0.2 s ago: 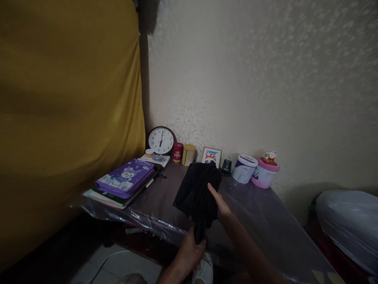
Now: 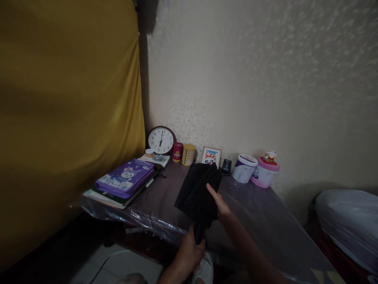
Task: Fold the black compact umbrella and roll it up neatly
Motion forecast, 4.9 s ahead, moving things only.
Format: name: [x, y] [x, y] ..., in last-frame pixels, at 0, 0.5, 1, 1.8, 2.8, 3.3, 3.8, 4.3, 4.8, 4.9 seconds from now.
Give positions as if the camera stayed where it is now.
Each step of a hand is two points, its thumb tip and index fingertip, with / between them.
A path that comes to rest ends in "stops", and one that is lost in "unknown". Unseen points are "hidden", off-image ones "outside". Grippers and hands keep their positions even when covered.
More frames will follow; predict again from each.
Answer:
black compact umbrella: [200, 197] [200, 200] [202, 200] [203, 203] [205, 206] stops
left hand: [204, 239]/[198, 223] [200, 241]/[193, 225] [209, 240]/[209, 236] [210, 241]/[204, 229] [210, 243]/[206, 235] [199, 244]/[196, 228] [208, 240]/[205, 239] [207, 241]/[203, 231] [205, 244]/[201, 231] [208, 242]/[205, 237]
right hand: [208, 185]/[205, 183] [205, 188]/[205, 184] [208, 186]/[203, 187] [206, 187]/[203, 188] [206, 188]/[202, 189] [204, 189]/[203, 190] [209, 186]/[204, 188] [205, 190]/[205, 188] stops

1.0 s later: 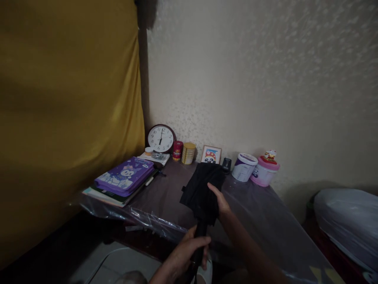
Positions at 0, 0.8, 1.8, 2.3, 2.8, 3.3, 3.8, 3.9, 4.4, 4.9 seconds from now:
black compact umbrella: [203, 198] [203, 202] [205, 204] [204, 204] [206, 204] [204, 206] [206, 206] [206, 206] [204, 207] [203, 211]
left hand: [210, 238]/[209, 234] [210, 239]/[204, 227] [210, 241]/[206, 234] [199, 242]/[196, 226] [208, 238]/[205, 237] [207, 239]/[203, 229] [205, 242]/[201, 229] [208, 240]/[205, 235] [209, 241]/[206, 242] [195, 205]/[200, 202]
right hand: [208, 185]/[203, 185] [207, 186]/[204, 187] [207, 187]/[203, 188] [204, 188]/[203, 189] [209, 185]/[204, 186] [205, 188]/[205, 187] [206, 188]/[208, 185] [207, 187]/[208, 185] [206, 189]/[203, 189] [201, 195]/[200, 194]

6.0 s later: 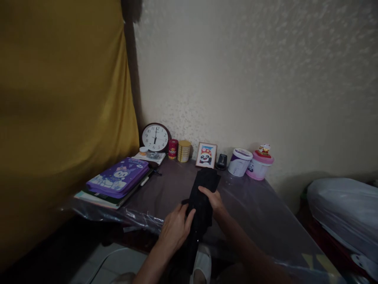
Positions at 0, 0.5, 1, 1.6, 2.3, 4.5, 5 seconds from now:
black compact umbrella: [200, 207] [199, 207] [196, 207] [194, 207] [193, 208] [200, 223] [195, 222]
left hand: [192, 210]/[192, 207] [190, 206]/[186, 201] [192, 208]/[188, 207] [191, 206]/[194, 210] [188, 203]/[198, 216] [194, 222]/[199, 224] [188, 216]/[195, 228]
right hand: [201, 188]/[202, 184] [197, 189]/[199, 185] [195, 190]/[198, 184] [192, 191]/[191, 188] [194, 192]/[192, 189] [187, 213]/[179, 212] unknown

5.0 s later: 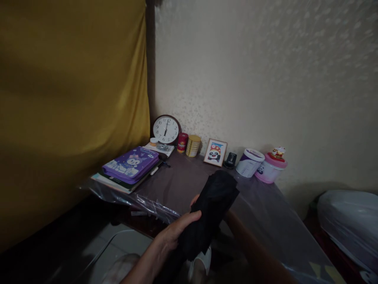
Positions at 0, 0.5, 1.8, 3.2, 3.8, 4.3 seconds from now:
black compact umbrella: [206, 216] [195, 204] [187, 197] [183, 193] [188, 196] [190, 197]

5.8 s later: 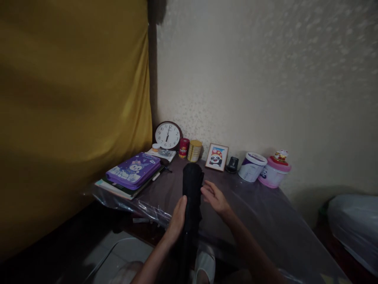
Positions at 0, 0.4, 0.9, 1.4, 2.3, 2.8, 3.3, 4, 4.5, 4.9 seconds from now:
black compact umbrella: [192, 201] [201, 204] [208, 209] [209, 207] [209, 209] [207, 206] [205, 204] [203, 209] [208, 201] [206, 194]
left hand: [187, 197]/[190, 196] [202, 212]/[196, 200] [208, 220]/[205, 210] [209, 228]/[202, 205] [197, 227]/[197, 202] [188, 225]/[193, 200] [194, 221]/[193, 200] [202, 218]/[201, 220] [205, 228]/[201, 229] [202, 222]/[201, 229]
right hand: [203, 188]/[203, 181] [201, 185]/[213, 174] [218, 179]/[218, 176] unknown

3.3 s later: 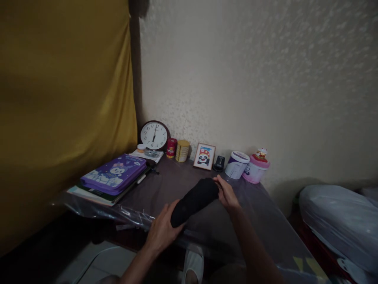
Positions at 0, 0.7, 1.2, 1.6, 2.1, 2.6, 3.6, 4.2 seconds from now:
black compact umbrella: [191, 204] [190, 209] [195, 200] [192, 194] [190, 192] [185, 189] [185, 187] [188, 190]
left hand: [180, 222]/[179, 200] [188, 218]/[187, 220] [191, 228]/[188, 229] [187, 222]/[187, 229] [191, 220]/[184, 209] [188, 217]/[181, 204] unknown
right hand: [218, 177]/[212, 181] [200, 180]/[199, 179] [214, 176]/[208, 176] [201, 181]/[194, 184] [197, 182]/[196, 181] [184, 190]/[196, 173] [192, 186]/[192, 190] [197, 185]/[197, 190]

